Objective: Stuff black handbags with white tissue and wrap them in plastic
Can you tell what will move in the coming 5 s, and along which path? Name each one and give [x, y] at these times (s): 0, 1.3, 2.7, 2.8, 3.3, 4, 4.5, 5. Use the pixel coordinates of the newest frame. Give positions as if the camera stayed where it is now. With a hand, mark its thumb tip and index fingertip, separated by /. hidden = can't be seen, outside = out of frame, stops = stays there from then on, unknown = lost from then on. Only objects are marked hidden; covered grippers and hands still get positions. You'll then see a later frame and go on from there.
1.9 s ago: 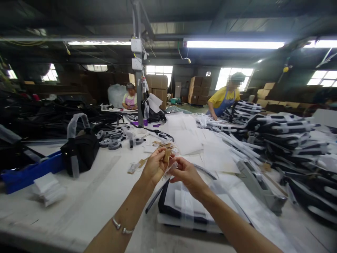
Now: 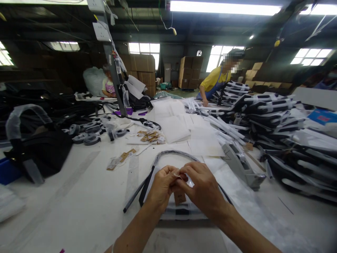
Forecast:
brown cardboard hang tag: [180, 195] [177, 170] [156, 160] [153, 161] [153, 165] [146, 164] [144, 168] [140, 172]
left hand: [180, 169]/[176, 174] [152, 165]/[157, 164] [149, 157]/[149, 161] [149, 157]/[149, 161] [150, 160]/[152, 160] [142, 162]/[143, 163] [143, 164]/[141, 165] [137, 167]/[142, 162]
right hand: [180, 178]/[181, 178] [161, 166]/[163, 166] [152, 163]/[154, 165] [151, 159]/[154, 164] [150, 160]/[155, 163] [147, 162]/[149, 164] [151, 165]/[150, 167] [150, 173]/[150, 171]

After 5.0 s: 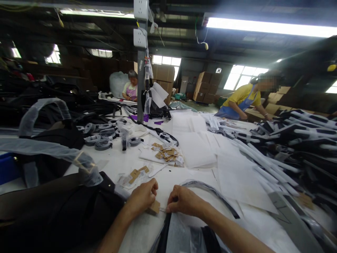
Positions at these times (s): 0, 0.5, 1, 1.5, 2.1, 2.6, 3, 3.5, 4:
black handbag wrapped in white sheet: [195, 238] [195, 238] [195, 238] [195, 238] [195, 238] outside outside outside [215, 248]
coiled strap in plastic wrap: [135, 141] [135, 141] [135, 141] [134, 141] [167, 151] [208, 207] [196, 208] [186, 197] [186, 192]
left hand: [150, 198]/[158, 191] [164, 174]/[167, 164] [144, 146]/[142, 142] [142, 148]/[140, 144] [181, 157]/[170, 155] [180, 186]/[183, 181] [173, 181]/[178, 177] [183, 186]/[184, 185] [186, 184]/[184, 184]
right hand: [167, 213]/[167, 208] [196, 187]/[194, 175] [196, 191]/[196, 178] [197, 191]/[196, 178] [198, 188]/[197, 176] [212, 197]/[213, 196] [198, 202]/[196, 195] [191, 187]/[190, 181] [210, 187]/[207, 181]

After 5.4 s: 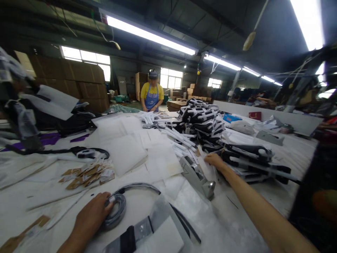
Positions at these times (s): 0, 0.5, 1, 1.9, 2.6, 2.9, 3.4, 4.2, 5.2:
black handbag wrapped in white sheet: [145, 235] [145, 235] [145, 235] [144, 247] [143, 248] [141, 251] outside outside outside
coiled strap in plastic wrap: [114, 210] [119, 209] [115, 212] [115, 215] [115, 216] [115, 216] [113, 221] [112, 227] [110, 224]
small paper strip: hidden [118, 199] [113, 232] [103, 224] [110, 203] [109, 198] [108, 203] [113, 210] [107, 213]
left hand: [112, 200]/[113, 199] [113, 203]/[113, 198] [108, 204]/[109, 201] [119, 191]/[122, 188] [120, 190]/[119, 190] [111, 193]/[114, 198] [116, 202]/[113, 197] [116, 210]/[117, 208] [111, 208]/[113, 206]

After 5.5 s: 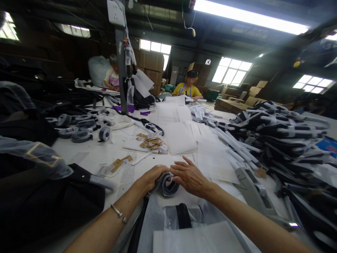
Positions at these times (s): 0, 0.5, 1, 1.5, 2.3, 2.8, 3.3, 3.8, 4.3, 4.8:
black handbag wrapped in white sheet: [182, 225] [182, 225] [182, 225] [182, 225] [182, 225] [182, 225] [182, 225] [182, 225] [182, 225] [183, 233]
small paper strip: [171, 176] [170, 174] [170, 172] [167, 167] [169, 169] [167, 170] [167, 169] hidden hidden hidden
left hand: [170, 172]/[170, 174] [172, 173]/[169, 173] [169, 173]/[167, 171] [171, 169]/[166, 170] [171, 169]/[167, 171] [171, 169]/[167, 171] [167, 167]/[165, 170] [167, 169]/[164, 167] [166, 170]/[164, 168] [168, 170]/[164, 161]
right hand: [173, 179]/[167, 173] [175, 190]/[169, 171] [185, 183]/[180, 169] [286, 209]/[283, 215] [301, 217]/[296, 220] [321, 252]/outside [173, 169]/[176, 161] [166, 170]/[172, 167] [168, 173]/[169, 166] [167, 178]/[164, 166]

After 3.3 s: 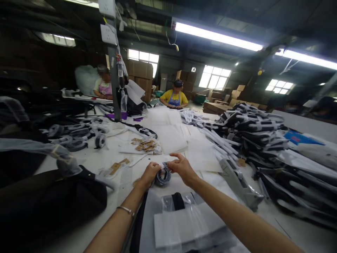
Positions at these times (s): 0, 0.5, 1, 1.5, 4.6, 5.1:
left hand: [162, 165]/[160, 167] [162, 166]/[159, 165] [161, 167]/[160, 166] [163, 167]/[158, 161] [196, 209]/[197, 203] [213, 236]/[209, 206]
right hand: [166, 162]/[169, 156] [161, 167]/[166, 164] [163, 169]/[164, 163] [163, 175]/[159, 165] outside [207, 211]/[198, 197]

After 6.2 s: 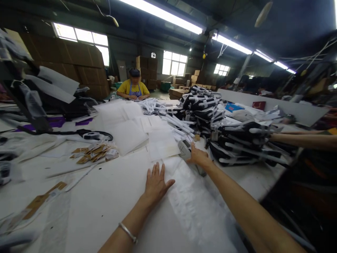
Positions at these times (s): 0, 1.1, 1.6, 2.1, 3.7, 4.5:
grey tape dispenser: [192, 156] [206, 153] stops
black handbag with gold buckle: outside outside outside outside [141, 245] [151, 228]
left hand: [171, 180]/[163, 166] [166, 196]/[159, 178] [157, 207]/[156, 191] unknown
right hand: [186, 162]/[192, 143] [174, 198]/[167, 185] [177, 184]/[173, 174] [106, 212]/[100, 188] outside/[158, 210] [173, 245]/[158, 216]

